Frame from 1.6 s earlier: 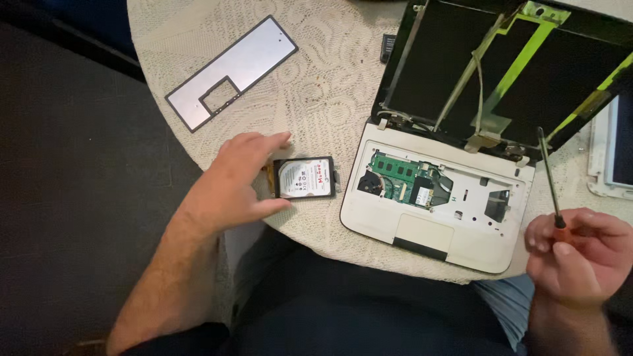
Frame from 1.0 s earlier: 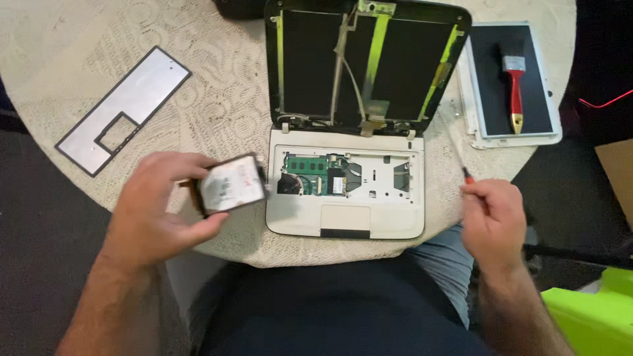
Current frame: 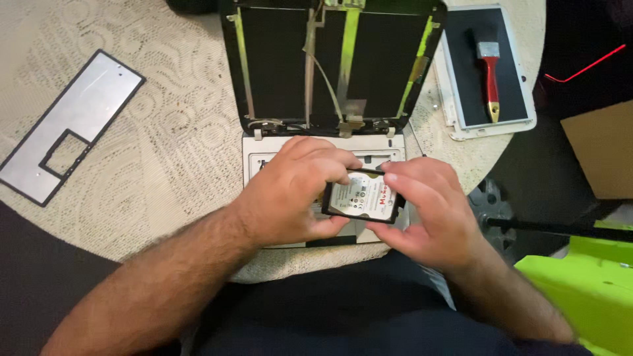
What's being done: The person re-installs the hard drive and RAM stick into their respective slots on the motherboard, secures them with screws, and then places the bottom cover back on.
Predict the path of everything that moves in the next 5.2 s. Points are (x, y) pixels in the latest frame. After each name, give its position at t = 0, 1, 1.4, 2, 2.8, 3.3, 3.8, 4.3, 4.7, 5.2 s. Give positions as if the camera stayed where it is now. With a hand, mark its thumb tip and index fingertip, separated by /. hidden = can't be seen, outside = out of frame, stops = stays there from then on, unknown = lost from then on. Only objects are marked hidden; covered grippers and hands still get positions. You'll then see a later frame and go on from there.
2.5-inch hard drive in black caddy: (362, 196) (372, 176) (375, 178) (364, 175) (361, 176) (359, 174) (361, 176) (361, 176) (359, 174) (342, 166)
left hand: (347, 218)/(347, 180) (300, 165)/(309, 167) (303, 163)/(314, 165) (298, 167)/(306, 170) (307, 164)/(303, 172) (312, 177)/(309, 169) (312, 180)/(306, 172) (313, 186)/(308, 171) (312, 181)/(307, 170) (307, 179)/(310, 193)
right hand: (367, 222)/(390, 178) (378, 201)/(383, 177) (384, 206)/(387, 180) (371, 201)/(375, 179) (371, 195)/(363, 185) (352, 206)/(345, 191) (352, 209)/(346, 191) (349, 221)/(345, 189) (343, 203)/(341, 183) (333, 189)/(330, 184)

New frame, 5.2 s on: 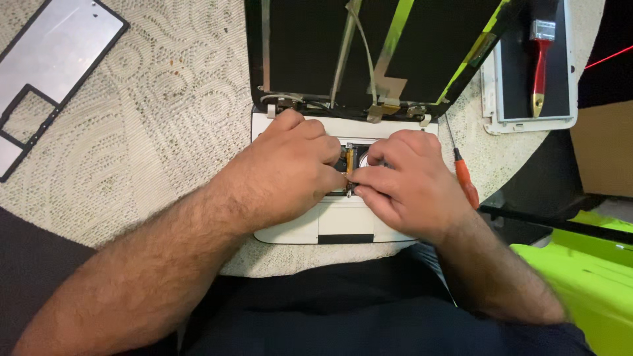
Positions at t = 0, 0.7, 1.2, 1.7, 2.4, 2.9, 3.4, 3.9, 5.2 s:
2.5-inch hard drive in black caddy: (366, 159) (386, 171) (390, 173) (388, 171) (454, 175) (498, 141) (478, 137) (481, 141) (481, 141)
left hand: (326, 172)/(329, 187) (328, 184)/(330, 188) (338, 180)/(329, 182) (336, 180)/(326, 181) (338, 187)/(327, 183) (339, 178)/(320, 178) (334, 178)/(331, 183) (329, 182)/(328, 188) (330, 177)/(326, 183)
right hand: (356, 186)/(352, 179) (393, 198)/(401, 179) (418, 183)/(429, 170) (412, 172)/(433, 183) (480, 168)/(479, 146) (504, 162)/(514, 142) (472, 159)/(485, 137) (377, 208)/(372, 187) (353, 200)/(358, 190)

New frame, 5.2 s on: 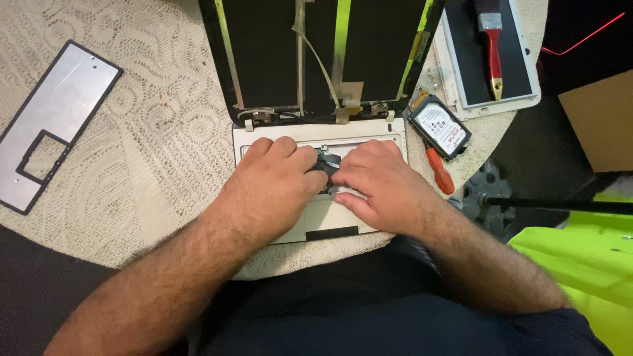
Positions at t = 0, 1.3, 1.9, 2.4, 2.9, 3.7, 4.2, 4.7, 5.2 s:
2.5-inch hard drive in black caddy: (439, 127) (438, 125) (453, 120) (367, 161) (364, 165) (360, 165) (360, 165) (360, 164) hidden
left hand: (309, 179)/(306, 184) (287, 183)/(308, 187) (293, 179)/(301, 184) (289, 168)/(307, 168) (289, 164)/(305, 168) (285, 165)/(307, 167) (291, 169)/(317, 167) (301, 182)/(318, 180) (302, 167)/(294, 164)
right hand: (334, 197)/(339, 188) (434, 147)/(445, 116) (449, 144)/(458, 108) (374, 182)/(366, 162) (371, 188)/(363, 167) (408, 147)/(393, 142) (376, 178)/(368, 168) (360, 178)/(360, 170) (325, 166)/(318, 161)

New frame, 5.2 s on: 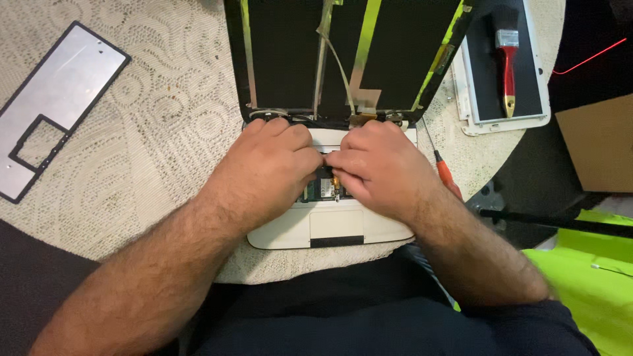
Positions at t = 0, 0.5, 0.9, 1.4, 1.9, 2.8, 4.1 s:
left hand: (313, 173)/(306, 169) (317, 159)/(310, 163) (321, 166)/(307, 165) (323, 172)/(317, 167) (313, 169)/(316, 167) (309, 154)/(325, 162) (301, 168)/(309, 167)
right hand: (336, 173)/(330, 167) (333, 170)/(335, 165) (333, 170)/(346, 167) (335, 165)/(341, 163) (336, 166)/(347, 165) (342, 167)/(349, 161) (333, 168)/(340, 169)

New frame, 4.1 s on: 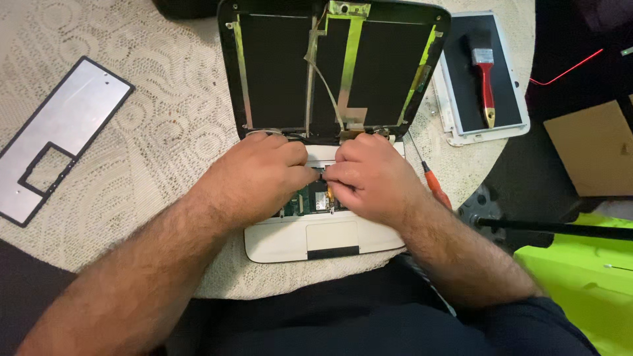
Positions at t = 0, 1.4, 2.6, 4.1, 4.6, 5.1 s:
orange-handled screwdriver: (426, 170) (562, 189) (404, 181) (404, 186) (405, 186) (420, 175)
left hand: (295, 182)/(303, 180) (341, 256)/(327, 180) (342, 252)/(330, 182) (343, 246)/(329, 181) (339, 240)/(327, 182) (319, 218)/(309, 181)
right hand: (325, 181)/(333, 182) (596, 222)/(584, 219) (389, 186)/(375, 183) (385, 194)/(374, 182) (386, 193)/(373, 186) (407, 180)/(391, 176)

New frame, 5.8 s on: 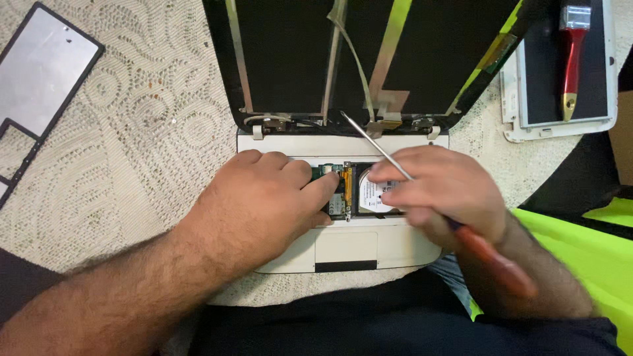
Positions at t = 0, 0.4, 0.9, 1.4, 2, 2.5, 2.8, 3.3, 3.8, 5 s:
orange-handled screwdriver: (453, 223) (419, 230) (411, 234) (488, 273) (534, 218) (475, 186) (461, 182) (450, 184) (450, 185) (503, 191)
left hand: (324, 221)/(321, 184) (326, 220)/(315, 191) (325, 218)/(323, 184) (305, 195)/(317, 180) (270, 234)/(260, 224) (188, 266)/(192, 265) (176, 262)/(182, 266) (135, 166)/(139, 152) (172, 128)/(165, 137) (385, 234)/(390, 230)
right hand: (412, 219)/(385, 202) (376, 208)/(376, 207) (368, 207)/(364, 199) (453, 260)/(447, 240) (491, 226)/(507, 172) (449, 210)/(453, 171) (436, 244)/(449, 158) (444, 252)/(449, 167) (446, 250)/(448, 172) (488, 222)/(505, 196)

